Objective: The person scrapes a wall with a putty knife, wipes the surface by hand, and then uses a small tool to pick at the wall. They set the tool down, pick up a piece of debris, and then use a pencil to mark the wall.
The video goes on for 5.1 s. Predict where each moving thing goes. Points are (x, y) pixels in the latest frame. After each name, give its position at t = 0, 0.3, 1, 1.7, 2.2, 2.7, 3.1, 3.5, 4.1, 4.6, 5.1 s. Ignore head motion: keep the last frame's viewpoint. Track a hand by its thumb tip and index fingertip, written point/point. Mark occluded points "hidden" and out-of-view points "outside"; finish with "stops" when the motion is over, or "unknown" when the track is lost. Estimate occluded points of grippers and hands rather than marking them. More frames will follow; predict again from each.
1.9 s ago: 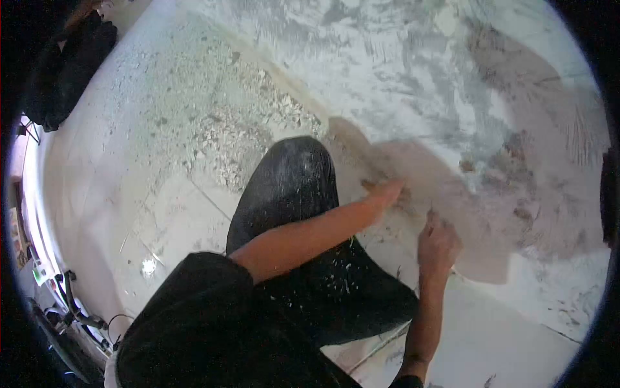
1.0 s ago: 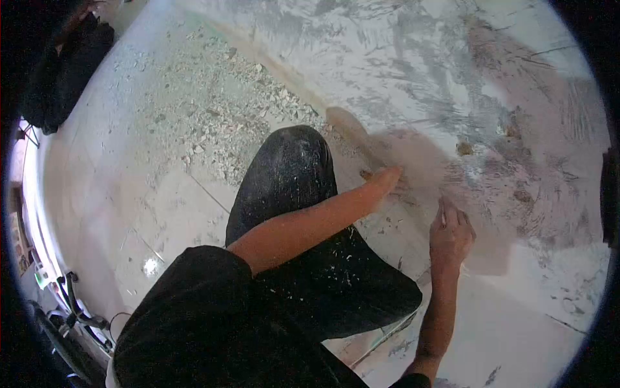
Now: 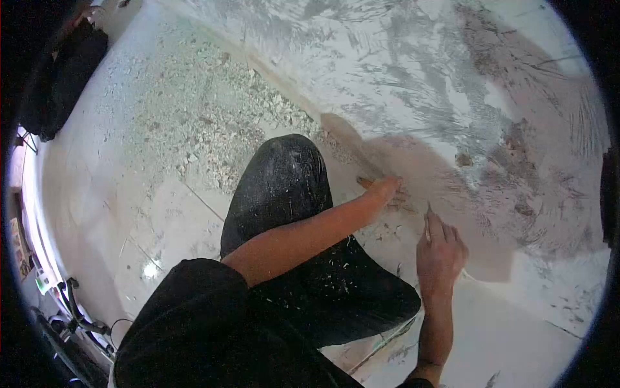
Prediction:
plaster-caked metal putty knife blade: (428, 222) (457, 242) (449, 229) (443, 224) (438, 226) (398, 239) (388, 270) (387, 266) (404, 270) (396, 265) (398, 269)
left hand: (402, 175)/(408, 183) (401, 179)/(407, 189) (398, 183)/(401, 191) (401, 183)/(404, 194) (406, 170)/(410, 179) (396, 170)/(400, 178) (412, 244)/(417, 229) (406, 258)/(401, 242) (390, 254)/(399, 237) (412, 270)/(417, 278) (389, 259)/(402, 255)
right hand: (427, 228)/(434, 210) (452, 238)/(459, 221) (450, 232)/(451, 217) (436, 247)/(448, 219) (440, 236)/(445, 216) (397, 243)/(401, 241) (400, 264)/(400, 262) (407, 273)/(396, 251) (417, 278)/(416, 258) (411, 269)/(407, 253) (410, 269)/(406, 257)

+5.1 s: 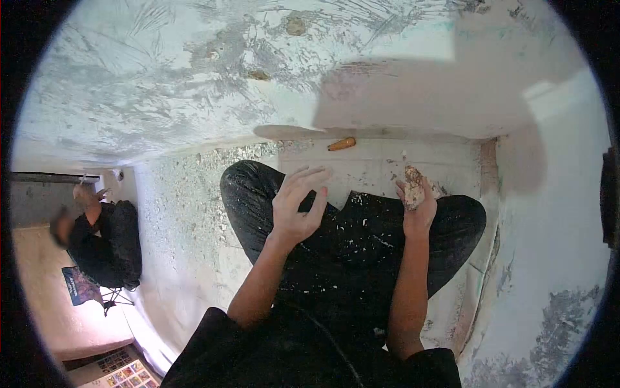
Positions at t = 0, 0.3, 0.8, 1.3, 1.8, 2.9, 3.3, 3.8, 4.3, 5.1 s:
plaster-caked metal putty knife blade: (414, 189) (413, 189) (410, 189) (369, 194) (364, 176) (390, 40) (389, 62) (409, 75) (396, 62) (421, 87)
left hand: (322, 186)/(327, 175) (333, 212)/(329, 201) (348, 163)/(341, 162) (373, 194)/(376, 172) (359, 182)/(365, 161) (340, 110)/(342, 109) (339, 105)/(357, 107) (334, 98)/(356, 105) (333, 105)/(357, 112) (330, 100)/(359, 111)
right hand: (423, 180)/(415, 173) (423, 180)/(415, 173) (419, 179)/(413, 173) (375, 198)/(379, 188) (371, 182)/(376, 174) (387, 50)/(362, 28) (382, 52)/(358, 37) (411, 72)/(363, 44) (387, 56)/(355, 32) (414, 81)/(402, 71)

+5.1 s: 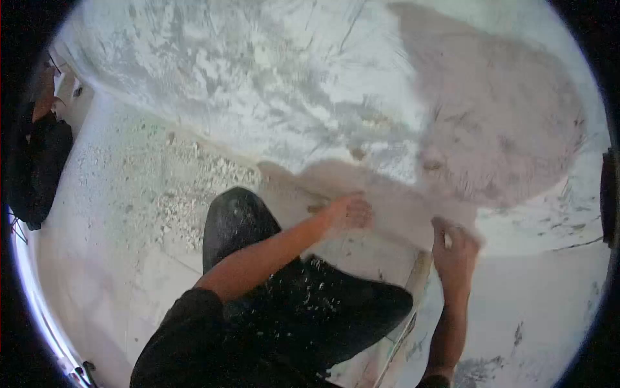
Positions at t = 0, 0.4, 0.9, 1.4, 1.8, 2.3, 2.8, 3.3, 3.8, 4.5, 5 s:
plaster-caked metal putty knife blade: (447, 236) (455, 225) (460, 235) (457, 239) (457, 234) (456, 241) (458, 247) (466, 241) (448, 225) (430, 216) (429, 232)
right hand: (444, 229)/(443, 221) (455, 222)/(456, 216) (454, 230)/(456, 218) (455, 227)/(458, 216) (454, 239)/(455, 219) (455, 226)/(458, 220) (451, 225)/(452, 217) (445, 218)/(447, 207) (448, 220)/(450, 213) (442, 216)/(437, 204) (433, 226)/(430, 219)

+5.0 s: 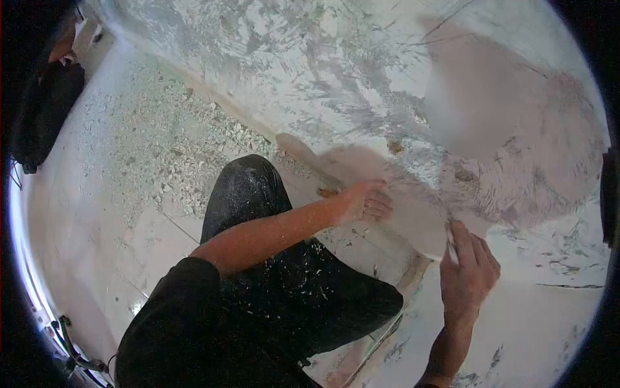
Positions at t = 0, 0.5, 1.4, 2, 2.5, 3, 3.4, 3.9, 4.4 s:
plaster-caked metal putty knife blade: (451, 241) (480, 245) (487, 251) (462, 229) (504, 236) (489, 227) (468, 206) (470, 200) (467, 222)
left hand: (382, 182)/(389, 205) (379, 179)/(386, 200) (380, 179)/(388, 200) (384, 168)/(392, 191) (382, 172)/(390, 196) (383, 171)/(392, 195) (384, 172)/(392, 196) (384, 166)/(394, 191) (382, 170)/(391, 185)
right hand: (456, 235)/(456, 228) (477, 238)/(483, 232) (485, 221)/(490, 220) (460, 215)/(464, 208) (480, 207)/(486, 198) (464, 202)/(466, 193) (458, 193)/(460, 188) (460, 195)/(466, 193) (463, 206)/(469, 204)

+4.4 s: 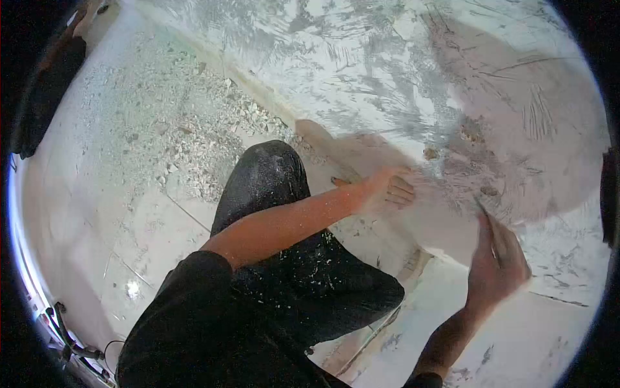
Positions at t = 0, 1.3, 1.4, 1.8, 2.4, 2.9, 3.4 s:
plaster-caked metal putty knife blade: (491, 237) (485, 219) (493, 221) (483, 239) (460, 215) (410, 254) (375, 256)
left hand: (411, 172)/(412, 185) (410, 165)/(412, 191) (406, 163)/(412, 189) (408, 164)/(411, 188) (410, 161)/(413, 186) (408, 197)/(402, 190) (384, 209)/(382, 222)
right hand: (490, 222)/(495, 221) (484, 211)/(490, 211) (490, 209)/(496, 209) (480, 214)/(483, 216) (464, 211)/(470, 209) (418, 249)/(412, 249) (390, 269)/(379, 247)

